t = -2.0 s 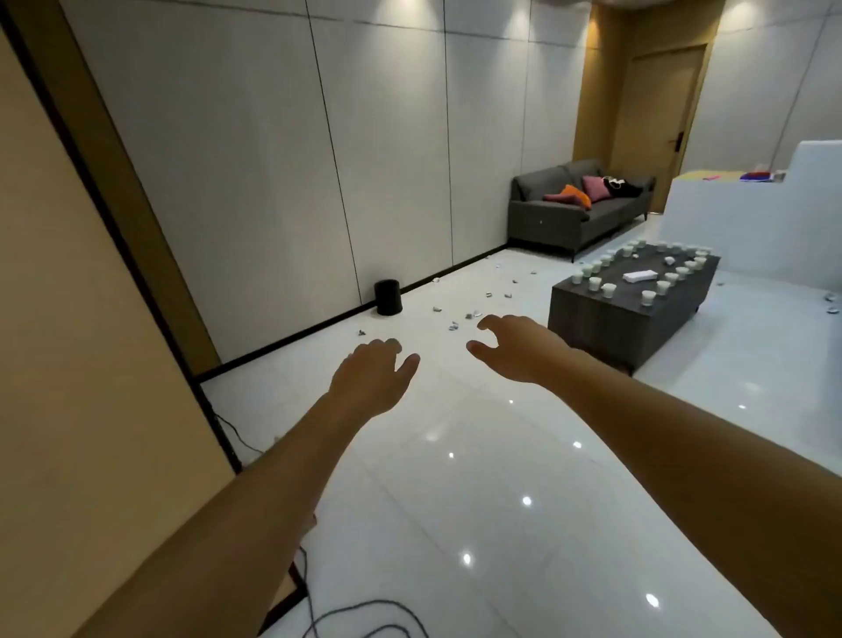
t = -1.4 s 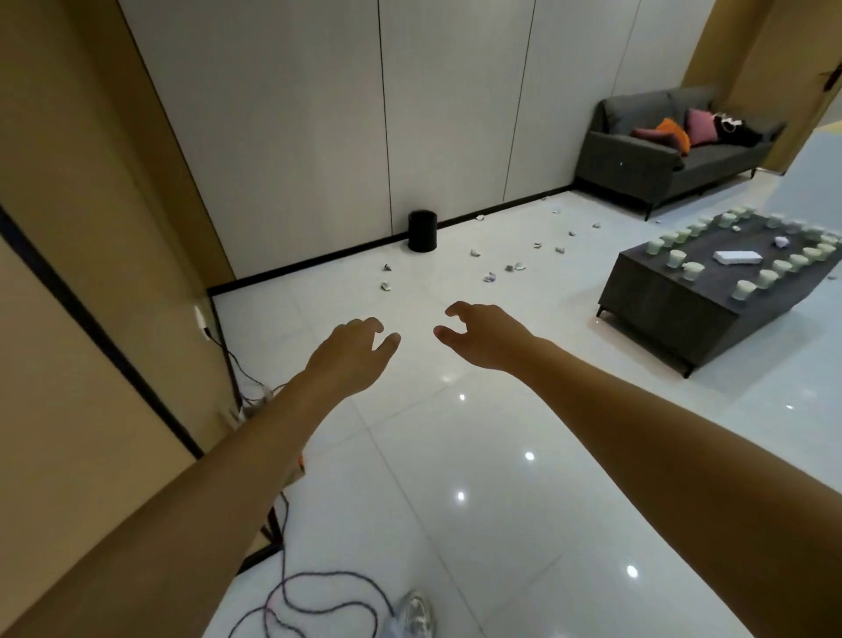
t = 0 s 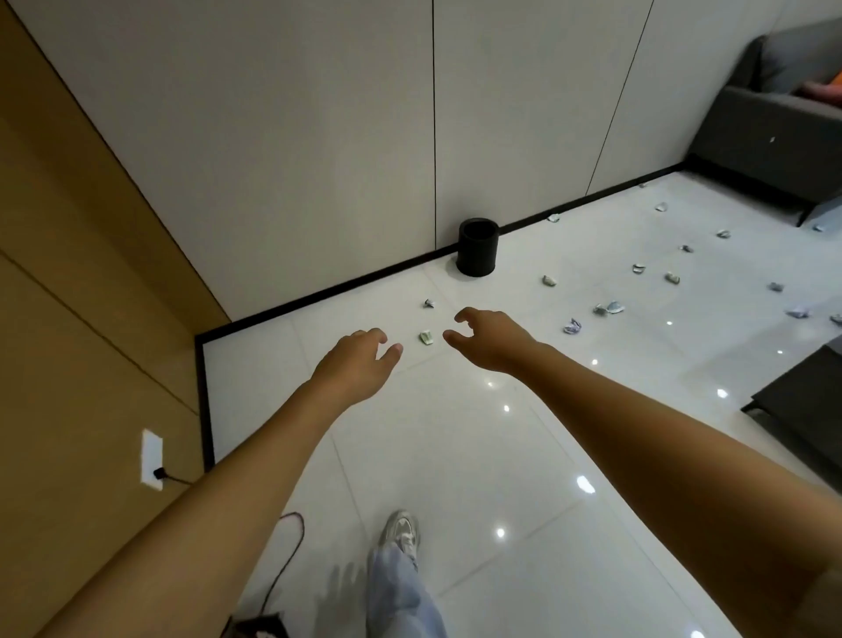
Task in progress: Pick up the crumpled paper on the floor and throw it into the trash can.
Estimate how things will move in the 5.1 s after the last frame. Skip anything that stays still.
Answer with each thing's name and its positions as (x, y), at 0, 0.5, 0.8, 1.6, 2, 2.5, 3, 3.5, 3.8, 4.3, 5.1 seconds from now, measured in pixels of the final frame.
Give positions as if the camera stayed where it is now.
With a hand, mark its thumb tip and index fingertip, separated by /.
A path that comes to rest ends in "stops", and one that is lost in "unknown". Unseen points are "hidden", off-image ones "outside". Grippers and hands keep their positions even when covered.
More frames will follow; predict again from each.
crushed green paper cup: (425, 338) (425, 338) (425, 338) (425, 338) (425, 338) (425, 338) (425, 338) (419, 330) (414, 302) (408, 287) (414, 279)
left hand: (399, 342)/(384, 335) (386, 209)/(378, 214) (398, 186)/(391, 192) (423, 178)/(418, 186) (416, 184)/(414, 191) (411, 239)/(409, 243) (409, 292)/(408, 294) (412, 306)/(412, 309) (418, 296)/(420, 298) (413, 284)/(411, 284) (420, 275)/(416, 277)
right hand: (444, 330)/(458, 315) (417, 213)/(430, 213) (423, 188)/(434, 190) (444, 178)/(451, 186) (433, 194)/(443, 203) (424, 257)/(437, 262) (419, 322)/(434, 324) (419, 328)/(426, 325) (414, 300)/(418, 297) (418, 294)/(428, 293) (425, 288)/(433, 286)

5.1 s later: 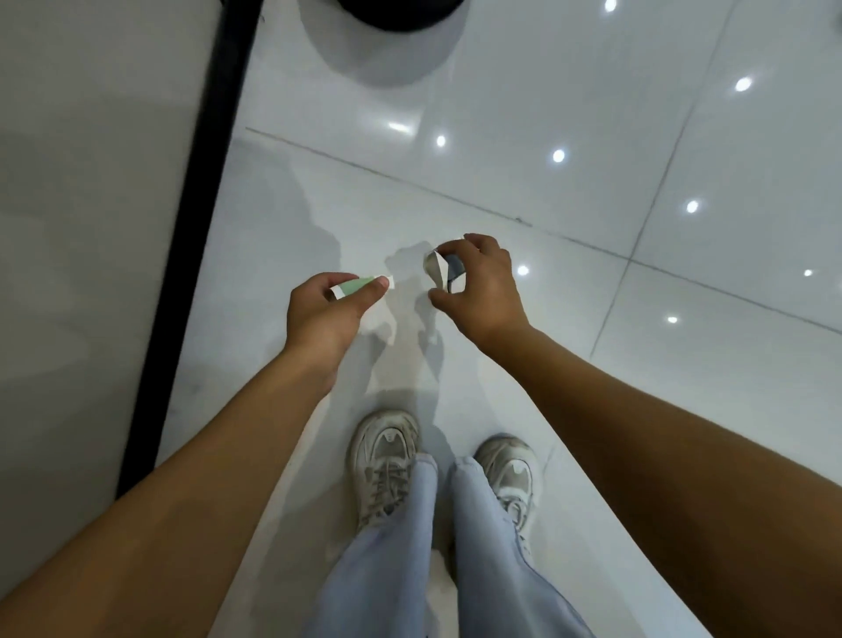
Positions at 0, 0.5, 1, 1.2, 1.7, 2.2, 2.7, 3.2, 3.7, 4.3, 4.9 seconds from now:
crushed green paper cup: (358, 287) hidden hidden hidden hidden outside hidden hidden hidden hidden hidden
crushed blue paper cup: (445, 268) hidden hidden hidden outside hidden hidden hidden hidden hidden hidden

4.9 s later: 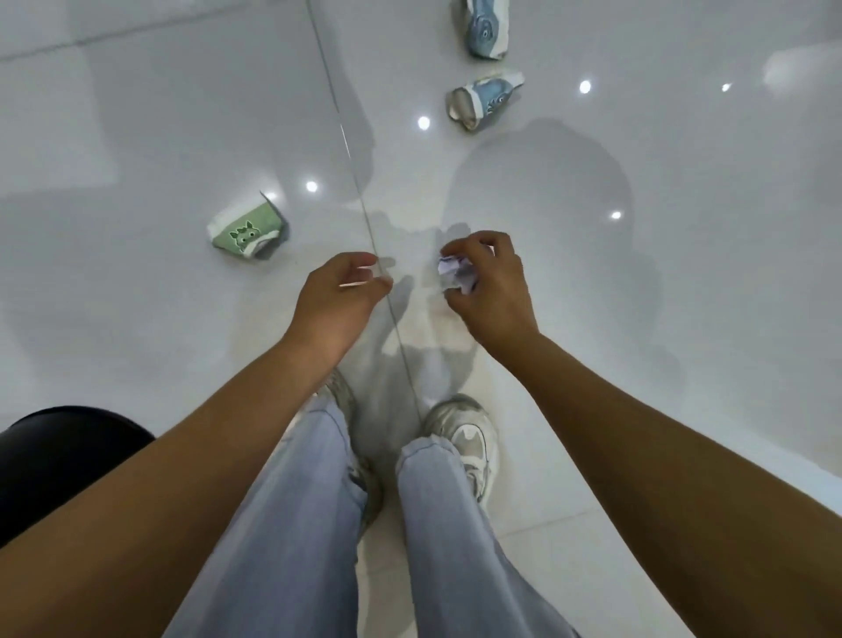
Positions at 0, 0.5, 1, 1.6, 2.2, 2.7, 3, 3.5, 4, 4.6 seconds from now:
crumpled lilac paper ball: (457, 272) (322, 266) (171, 277) (157, 306) outside hidden hidden outside hidden hidden
crushed green paper cup: (247, 228) (247, 228) (247, 228) (244, 246) outside hidden hidden outside outside hidden
left hand: (389, 274)/(381, 255) (333, 301)/(318, 224) (184, 286)/(129, 251) (157, 313)/(120, 292) outside unknown
right hand: (452, 290)/(443, 253) (299, 318)/(301, 211) (266, 312)/(246, 220) (266, 245)/(219, 222) outside unknown

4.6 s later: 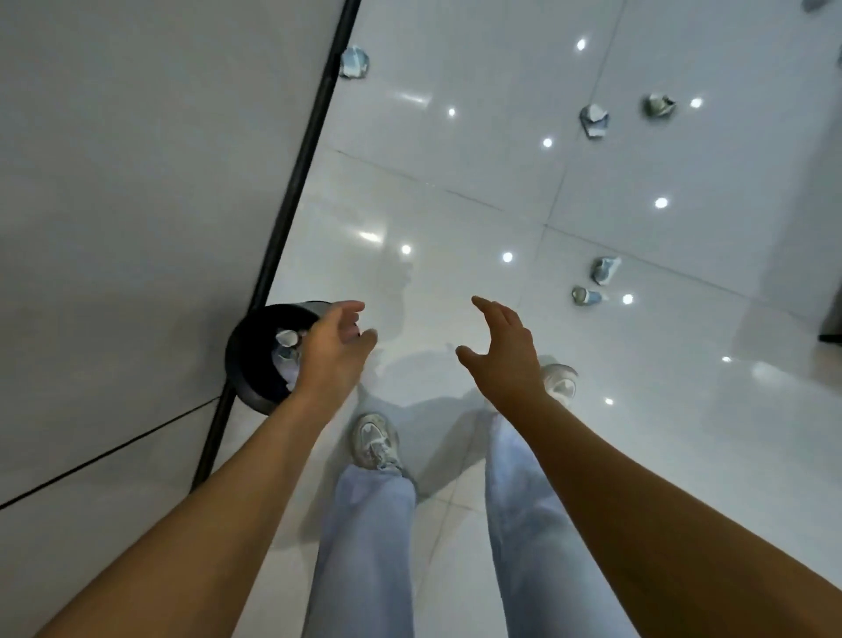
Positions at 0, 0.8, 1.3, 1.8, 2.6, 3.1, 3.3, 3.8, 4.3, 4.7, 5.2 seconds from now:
crushed blue paper cup: (588, 296) (588, 296) (588, 296) (584, 289) (594, 252) (559, 267) (557, 266) (578, 259) (443, 355) (299, 402) hidden
crushed blue paper cup: (605, 270) (605, 270) (605, 270) (605, 270) (605, 270) (602, 267) (597, 272) (627, 262) (529, 313) (405, 414) (381, 396)
left hand: (372, 330)/(366, 306) (681, 265)/(677, 246) (590, 280)/(586, 269) (580, 281)/(577, 271) (613, 262)/(599, 245) (575, 273)/(563, 260) (572, 271)/(560, 258) (605, 255)/(579, 248) (467, 336)/(439, 340) (315, 386)/(298, 393) (272, 369)/(256, 370)
right hand: (461, 345)/(477, 293) (704, 291)/(723, 268) (605, 298)/(620, 285) (588, 295)/(590, 288) (605, 271)/(619, 254) (598, 272)/(605, 256) (595, 274)/(599, 264) (613, 264)/(625, 245) (513, 328)/(514, 290) (387, 433)/(386, 394) (365, 413)/(361, 377)

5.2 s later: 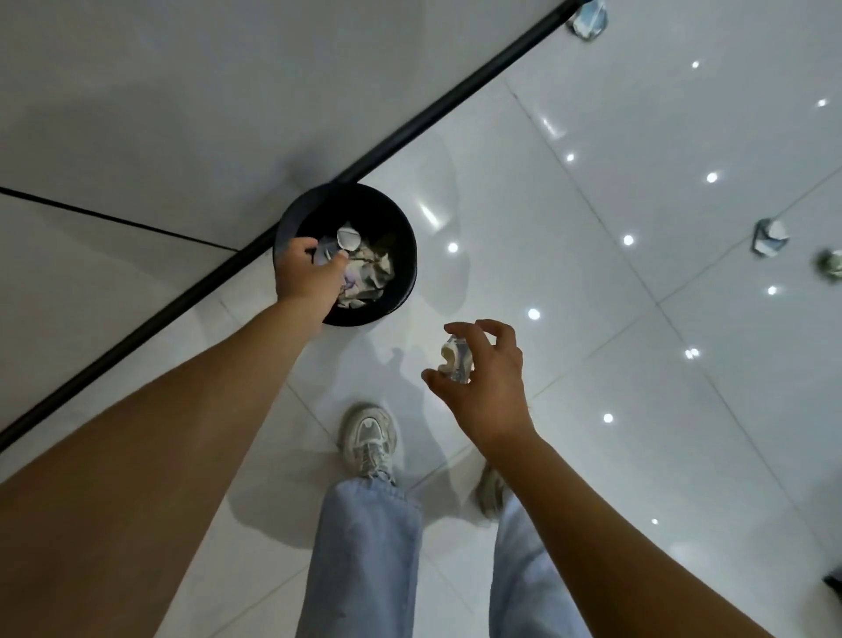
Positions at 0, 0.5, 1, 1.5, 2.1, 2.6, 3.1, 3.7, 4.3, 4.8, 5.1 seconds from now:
crushed blue paper cup: (457, 359) (340, 256) hidden hidden hidden hidden hidden hidden hidden hidden hidden
crushed blue and white paper cup: (770, 237) (770, 237) (770, 237) (770, 237) (770, 237) (770, 237) (770, 237) (771, 220) (831, 182) (802, 194) (840, 161)
crumpled green and white paper cup: (830, 264) (830, 264) (830, 264) (830, 264) (830, 264) (830, 264) (830, 264) (830, 264) (830, 264) (822, 258) outside
left hand: (343, 249)/(320, 240) (269, 294)/(269, 285) (361, 275)/(365, 254) (832, 230)/(820, 210) outside outside outside (786, 177)/(781, 172) outside (815, 192)/(817, 185) outside
right hand: (427, 367)/(447, 323) (328, 280)/(356, 220) (478, 331)/(531, 263) outside outside outside outside (776, 215)/(787, 210) outside (828, 261)/(836, 248) outside

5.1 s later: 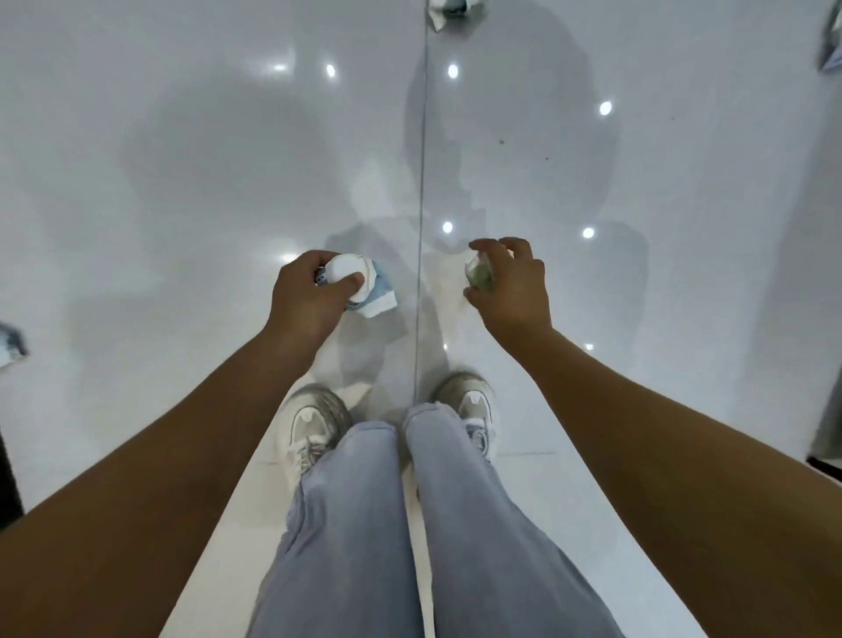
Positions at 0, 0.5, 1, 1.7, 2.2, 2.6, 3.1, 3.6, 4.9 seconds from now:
crushed blue and white paper cup: (358, 283) outside hidden outside outside hidden hidden hidden hidden
crumpled green and white paper cup: (479, 270) (19, 447) hidden outside outside outside hidden hidden hidden
left hand: (359, 276)/(350, 262) outside unknown
right hand: (473, 287)/(475, 243) (32, 533)/outside unknown

